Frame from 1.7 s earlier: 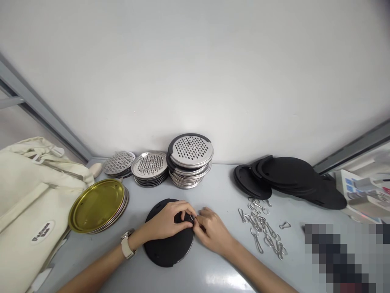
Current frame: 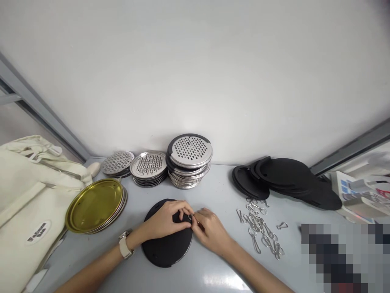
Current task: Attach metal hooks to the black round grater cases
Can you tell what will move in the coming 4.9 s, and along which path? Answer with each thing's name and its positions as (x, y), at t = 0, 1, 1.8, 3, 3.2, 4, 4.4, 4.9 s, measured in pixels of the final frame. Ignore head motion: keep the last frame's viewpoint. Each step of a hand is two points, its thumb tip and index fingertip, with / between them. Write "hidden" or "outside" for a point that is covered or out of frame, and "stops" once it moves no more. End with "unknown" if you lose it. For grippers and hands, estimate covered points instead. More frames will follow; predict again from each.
right hand: (193, 219)/(196, 230) (196, 215)/(196, 222) (195, 220)/(198, 229) (194, 220)/(198, 231) (193, 221)/(198, 233) (194, 223)/(199, 232) (195, 222)/(201, 230) (197, 222)/(206, 229)

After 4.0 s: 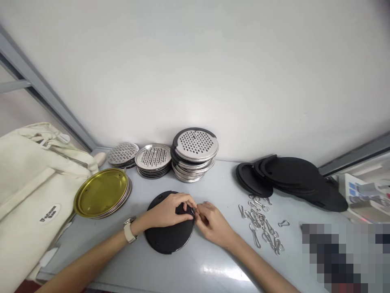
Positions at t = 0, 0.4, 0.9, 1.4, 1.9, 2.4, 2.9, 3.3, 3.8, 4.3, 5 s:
right hand: (197, 215)/(200, 223) (197, 214)/(203, 221) (199, 214)/(208, 221) (195, 213)/(203, 222) (195, 216)/(204, 223) (199, 218)/(209, 221) (194, 216)/(205, 222) (194, 218)/(203, 225) stops

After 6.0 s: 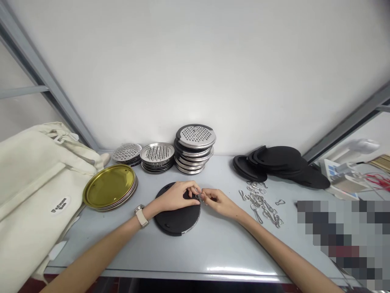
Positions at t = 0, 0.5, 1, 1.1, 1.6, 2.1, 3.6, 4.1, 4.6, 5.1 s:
right hand: (201, 195)/(207, 205) (200, 199)/(207, 207) (200, 197)/(207, 209) (200, 199)/(207, 210) (200, 197)/(206, 207) (201, 202)/(210, 206) (203, 204)/(214, 206) (204, 204)/(215, 207) (202, 202)/(213, 207) (203, 206)/(213, 212)

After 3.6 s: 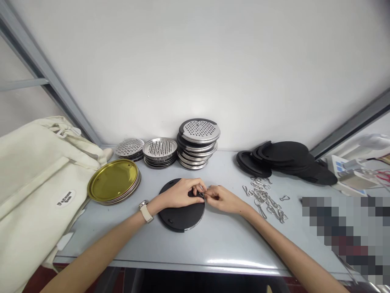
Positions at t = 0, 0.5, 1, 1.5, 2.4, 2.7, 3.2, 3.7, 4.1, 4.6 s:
right hand: (206, 199)/(217, 201) (207, 199)/(218, 201) (205, 197)/(216, 202) (206, 201)/(217, 206) (204, 200)/(216, 207) (207, 201)/(219, 205) (204, 199)/(216, 205) (207, 203)/(217, 211) (205, 200)/(213, 210) (204, 198)/(209, 206)

